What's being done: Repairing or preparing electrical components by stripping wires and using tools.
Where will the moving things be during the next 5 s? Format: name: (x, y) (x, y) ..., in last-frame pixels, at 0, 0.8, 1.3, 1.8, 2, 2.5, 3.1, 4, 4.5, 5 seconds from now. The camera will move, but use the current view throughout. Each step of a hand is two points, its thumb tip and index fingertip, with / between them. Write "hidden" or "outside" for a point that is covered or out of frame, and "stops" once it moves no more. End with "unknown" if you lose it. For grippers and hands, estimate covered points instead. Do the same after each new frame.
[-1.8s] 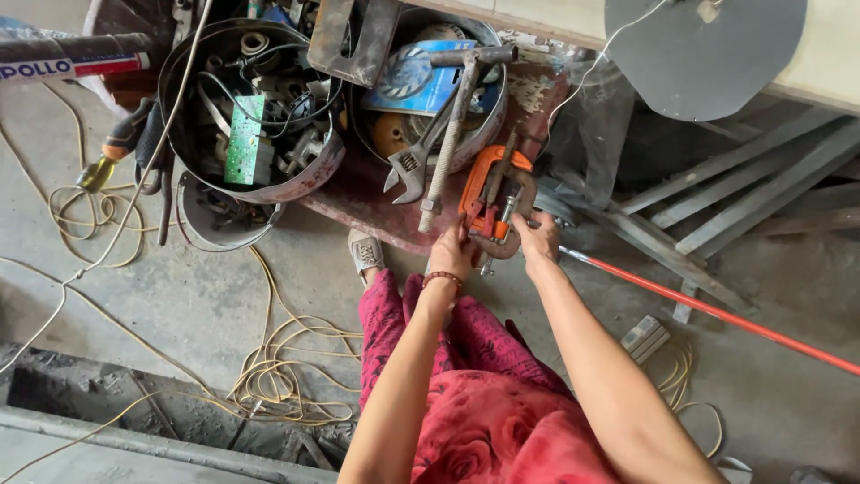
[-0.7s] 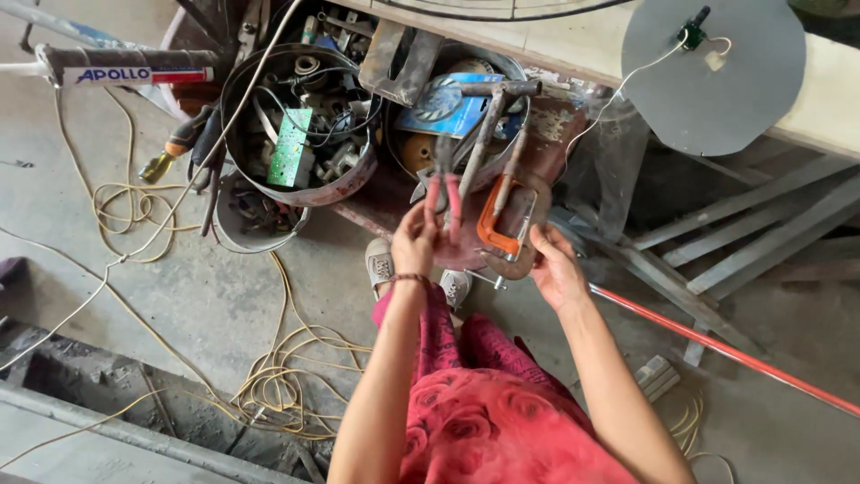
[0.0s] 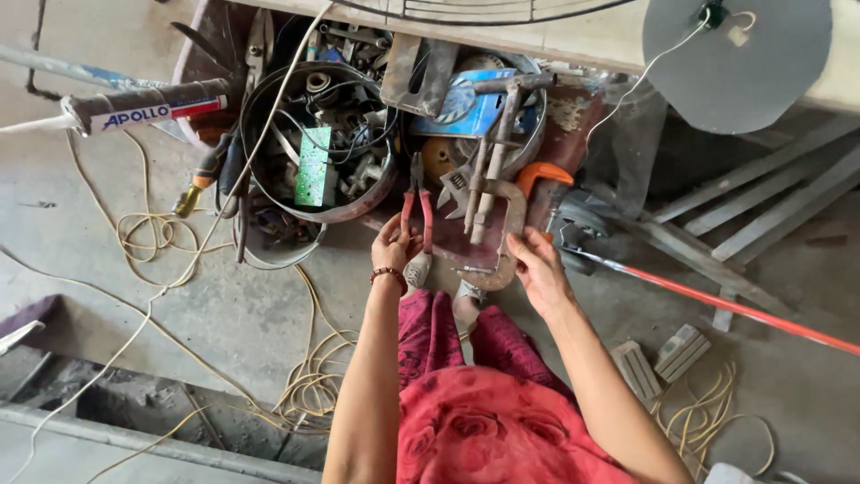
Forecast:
rusty metal C-clamp: (500, 229) (478, 224) (507, 227) (605, 268) (643, 320) (756, 419) (479, 263) outside outside outside
left hand: (405, 224)/(401, 213) (401, 229)/(386, 209) (466, 216)/(464, 200) (586, 227)/(588, 203) (618, 264)/(610, 250) (717, 339)/(709, 326) (437, 211)/(429, 197) outside outside outside
right hand: (511, 239)/(508, 235) (486, 235)/(487, 229) (507, 241)/(506, 232) (590, 278)/(591, 272) (613, 319)/(617, 312) (706, 397)/(706, 393) (492, 242)/(491, 231) (382, 475)/(373, 471) outside outside

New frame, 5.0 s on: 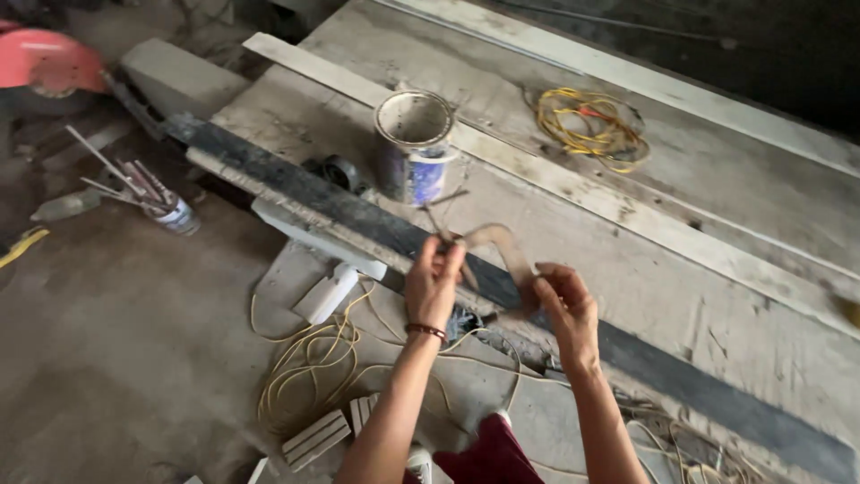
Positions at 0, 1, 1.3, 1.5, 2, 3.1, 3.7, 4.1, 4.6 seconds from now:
rusty metal C-clamp: (500, 262) (386, 95) (384, 114) (380, 113) (388, 124) (432, 91) hidden hidden hidden
left hand: (462, 246)/(456, 245) (376, 124)/(365, 126) (380, 147)/(370, 147) (379, 146)/(370, 146) (387, 155)/(371, 152) (624, 229)/(630, 198) outside outside outside
right hand: (540, 284)/(538, 271) (490, 177)/(485, 173) (462, 165)/(457, 161) (442, 164)/(439, 160) (421, 175)/(419, 171) (639, 260)/(648, 255) outside outside outside

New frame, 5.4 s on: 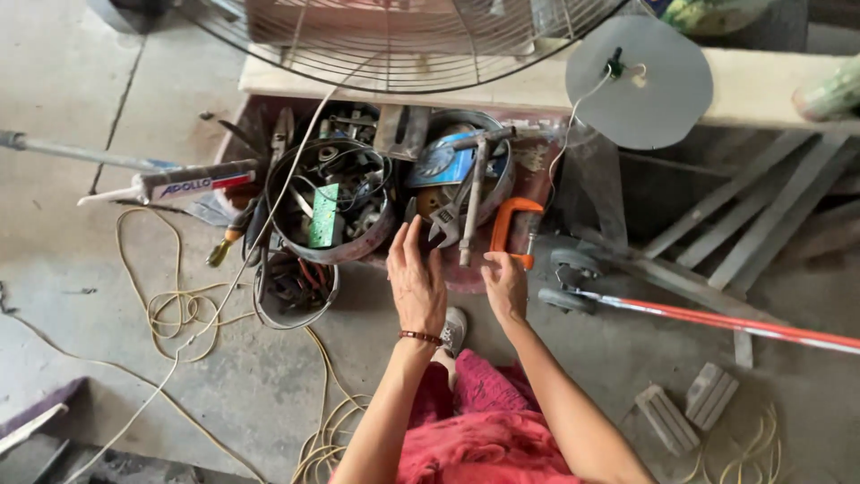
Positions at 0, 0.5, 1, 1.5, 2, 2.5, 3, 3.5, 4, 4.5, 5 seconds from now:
orange C-clamp: (511, 233) (513, 234) (507, 230) (508, 233) (515, 254) (457, 225) (399, 194) (303, 253) outside outside outside
left hand: (433, 252)/(414, 219) (461, 241)/(451, 206) (451, 241)/(440, 206) (451, 239)/(438, 205) (470, 239)/(461, 206) (441, 198)/(456, 203) (374, 177)/(390, 183) (261, 255)/(269, 244) outside outside outside
right hand: (484, 268)/(489, 254) (504, 273)/(520, 250) (494, 258)/(521, 244) (507, 248)/(527, 248) (521, 264)/(534, 261) (476, 251)/(486, 234) (432, 219)/(443, 198) (341, 253)/(343, 238) (211, 450)/(197, 442) outside outside

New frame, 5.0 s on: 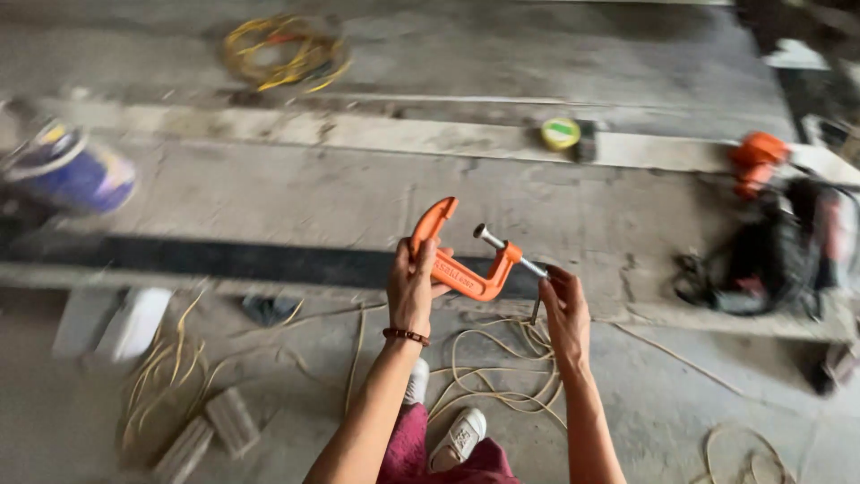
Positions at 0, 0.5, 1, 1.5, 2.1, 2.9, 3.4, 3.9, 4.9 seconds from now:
orange C-clamp: (461, 262) (248, 269) (29, 273) outside outside outside (6, 98) (2, 111) outside
left hand: (431, 240)/(434, 237) (193, 266)/(213, 258) (8, 289)/(42, 281) (2, 205)/(22, 191) outside (12, 124)/outside (23, 149)/outside (31, 156)/outside (52, 170)/outside
right hand: (546, 282)/(550, 269) (361, 244)/(358, 245) (174, 226)/(183, 207) outside/(26, 158) outside/(7, 125) outside/(3, 114) (34, 101)/(40, 86) (40, 119)/(51, 108) (45, 142)/(42, 116)

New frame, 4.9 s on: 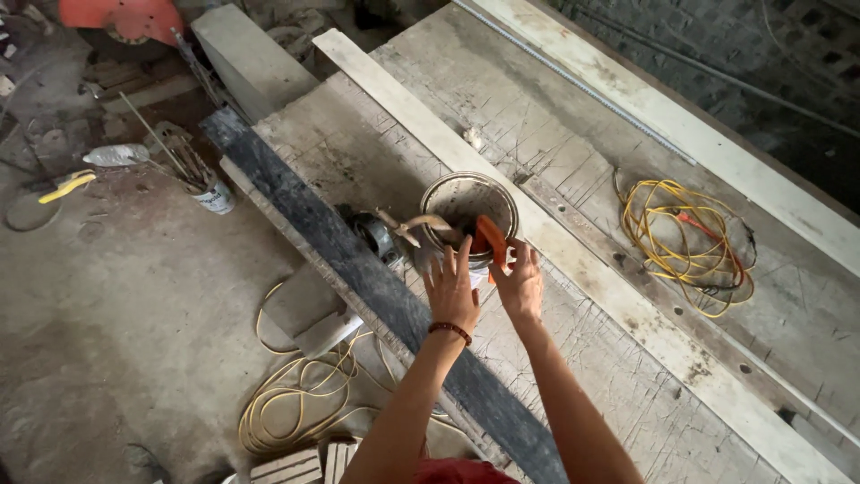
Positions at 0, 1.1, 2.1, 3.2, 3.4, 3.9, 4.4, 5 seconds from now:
orange C-clamp: (489, 238) (525, 262) hidden hidden hidden hidden hidden hidden
left hand: (474, 289)/(466, 240) (648, 381)/(677, 336) outside outside outside unknown
right hand: (492, 264)/(509, 240) (655, 393)/(697, 375) outside outside outside outside outside outside

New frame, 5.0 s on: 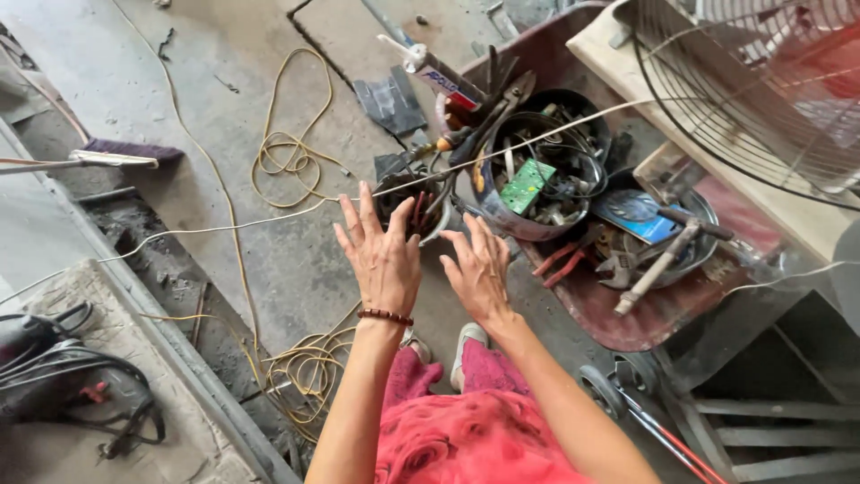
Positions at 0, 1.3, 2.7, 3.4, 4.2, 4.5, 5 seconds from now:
left hand: (416, 240)/(407, 198) (429, 222)/(430, 180) (381, 227)/(379, 186) (351, 259)/(340, 224) (361, 259)/(351, 238) (352, 253)/(346, 235) (351, 253)/(346, 235)
right hand: (444, 259)/(447, 232) (457, 242)/(468, 216) (434, 258)/(439, 230) (401, 275)/(399, 250) (392, 264)/(387, 243) (373, 241)/(371, 227) (368, 223)/(370, 209)

